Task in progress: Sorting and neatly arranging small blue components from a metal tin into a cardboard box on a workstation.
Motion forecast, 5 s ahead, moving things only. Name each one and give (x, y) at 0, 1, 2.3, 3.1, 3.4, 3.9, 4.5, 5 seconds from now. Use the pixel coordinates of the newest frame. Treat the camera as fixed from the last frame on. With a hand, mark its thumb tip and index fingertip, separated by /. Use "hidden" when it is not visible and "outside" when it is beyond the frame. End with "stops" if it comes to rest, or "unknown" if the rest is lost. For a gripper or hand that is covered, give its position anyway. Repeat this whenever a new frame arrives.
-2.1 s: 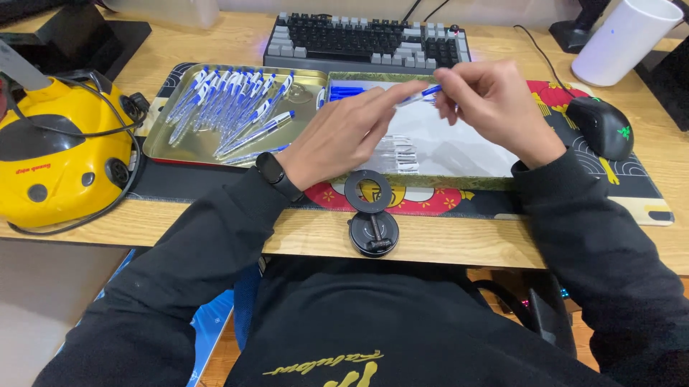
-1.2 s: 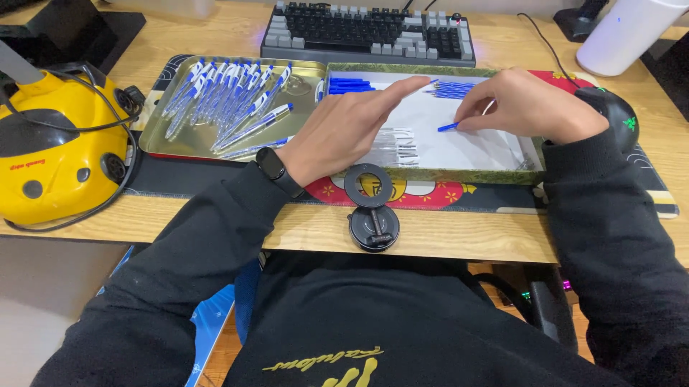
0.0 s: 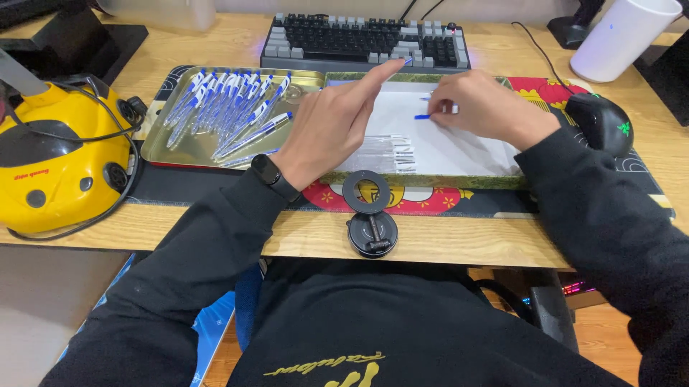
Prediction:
clear pen barrel with white clip: (403, 62) (395, 55) (396, 60) (386, 58) hidden hidden hidden hidden
thin blue ink refill: hidden hidden hidden hidden (420, 101) (441, 102) (447, 103) hidden
left hand: (368, 94)/(397, 60) (361, 89)/(388, 51) (363, 90)/(388, 57) (358, 86)/(382, 51) (380, 121)/(413, 99) stops
right hand: (433, 117)/(432, 117) (363, 125)/(370, 124) (359, 124)/(360, 123) (357, 146)/(347, 143) (416, 116)/(405, 103) (462, 101)/(456, 109) (465, 118)/(465, 122) (456, 128)/(459, 130)

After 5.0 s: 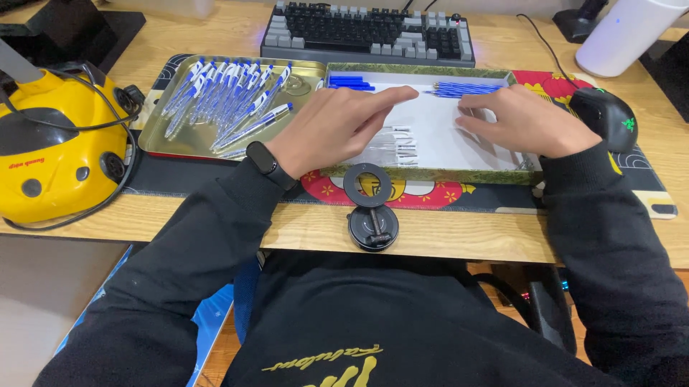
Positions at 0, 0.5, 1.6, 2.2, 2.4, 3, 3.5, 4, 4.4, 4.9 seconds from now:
clear pen barrel with white clip: hidden (389, 112) (396, 122) (399, 116) (396, 125) (387, 134) (386, 133) hidden hidden hidden
left hand: (385, 111)/(414, 90) (389, 114)/(407, 84) (381, 109)/(400, 115) (392, 125)/(411, 102) (401, 136)/(409, 115) (397, 142)/(405, 123) (397, 132)/(397, 136) (381, 116)/(374, 131) (308, 98)/(302, 97) (303, 98)/(290, 93)
right hand: (460, 121)/(463, 123) (424, 119)/(408, 113) (422, 140)/(406, 106) (484, 145)/(472, 144) (506, 165)/(478, 168) (518, 169)/(510, 173) (438, 120)/(426, 119) (396, 139)/(381, 134) (398, 135)/(384, 135) (398, 141)/(385, 132)

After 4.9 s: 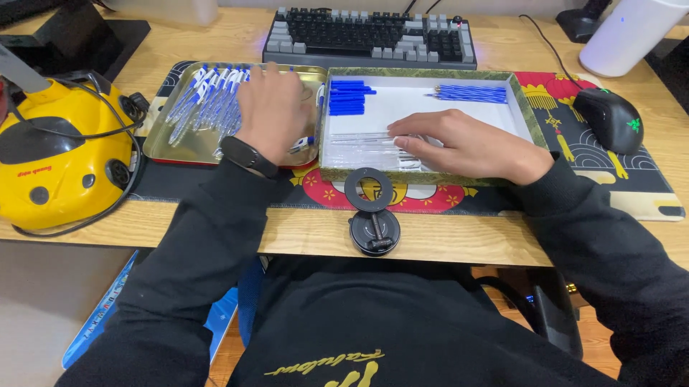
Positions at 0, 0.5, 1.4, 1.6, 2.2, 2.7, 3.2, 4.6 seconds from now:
clear pen barrel with white clip: hidden hidden (376, 121) (380, 114) (380, 98) (377, 101) (381, 99) (389, 101)
blue pen plunger: hidden hidden (393, 121) (404, 107) (414, 79) (406, 86) (406, 89) (421, 90)
left hand: (304, 102)/(291, 97) (287, 118)/(290, 123) (395, 134)/(403, 103) (395, 120)/(389, 102) (385, 97)/(385, 111) (378, 99)/(391, 104) (373, 108)/(386, 106) (381, 106)/(410, 84)
right hand: (399, 144)/(387, 135) (399, 144)/(388, 135) (397, 127)/(391, 128) (406, 109)/(401, 110) (396, 120)/(387, 120) (390, 126)/(392, 137) (383, 138)/(389, 149) (428, 77)/(434, 99)

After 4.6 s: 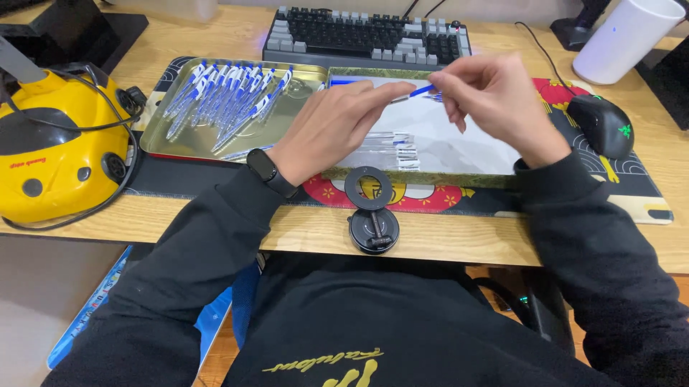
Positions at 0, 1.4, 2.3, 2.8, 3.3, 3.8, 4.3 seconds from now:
clear pen barrel with white clip: (392, 100) (342, 86) (319, 39) (322, 46) (327, 51) (331, 65) (376, 100)
blue pen plunger: (422, 90) hidden (346, 81) (342, 83) hidden hidden hidden
left hand: (383, 105)/(411, 84) (357, 83)/(362, 75) (332, 39)/(331, 19) (335, 45)/(334, 25) (338, 49)/(337, 32) (344, 61)/(346, 46) (375, 105)/(378, 98)
right hand: (430, 77)/(435, 99) (354, 115)/(362, 111) (348, 79)/(351, 74) (341, 81)/(345, 75) (339, 112)/(341, 114) (335, 114)/(339, 112) (387, 99)/(375, 94)

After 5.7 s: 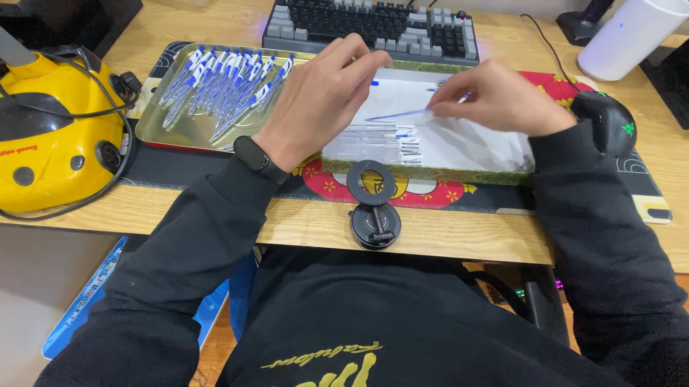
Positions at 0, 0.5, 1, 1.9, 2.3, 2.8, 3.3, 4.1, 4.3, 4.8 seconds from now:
thin blue ink refill: (398, 114) (387, 122) (384, 124) (384, 122) (396, 124) (396, 123) (412, 122) (460, 97) (462, 95) (466, 98)
right hand: (434, 111)/(431, 111) (412, 128)/(402, 129) (411, 132)/(403, 129) (388, 121)/(382, 124) (404, 117)/(401, 117) (420, 122)/(410, 129) (430, 124)/(429, 123) (488, 98)/(486, 98) (491, 96)/(488, 98) (484, 106)/(479, 94)

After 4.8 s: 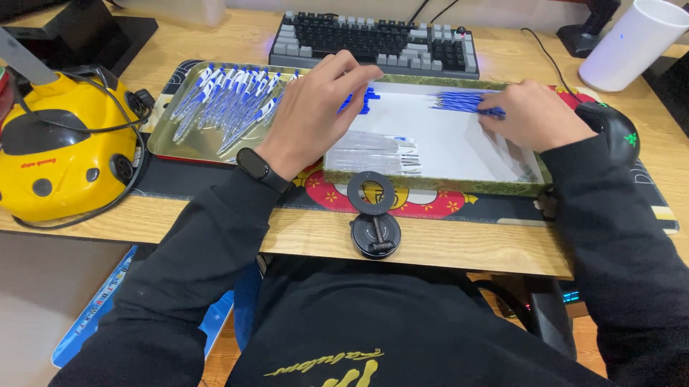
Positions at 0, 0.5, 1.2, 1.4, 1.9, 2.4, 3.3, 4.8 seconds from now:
clear pen barrel with white clip: hidden hidden hidden hidden hidden (375, 105) (405, 116) (393, 138)
left hand: (362, 88)/(375, 74) (364, 88)/(377, 72) (364, 87)/(375, 72) (363, 85)/(376, 73) (365, 88)/(378, 75) (380, 110)/(394, 95) (401, 126)/(417, 103) (393, 143)/(397, 146)
right hand: (483, 118)/(479, 106) (465, 133)/(479, 109) (449, 143)/(466, 110) (452, 137)/(477, 103) (451, 132)/(472, 103) (455, 91)/(434, 106) (466, 144)/(450, 142) (405, 144)/(390, 132)

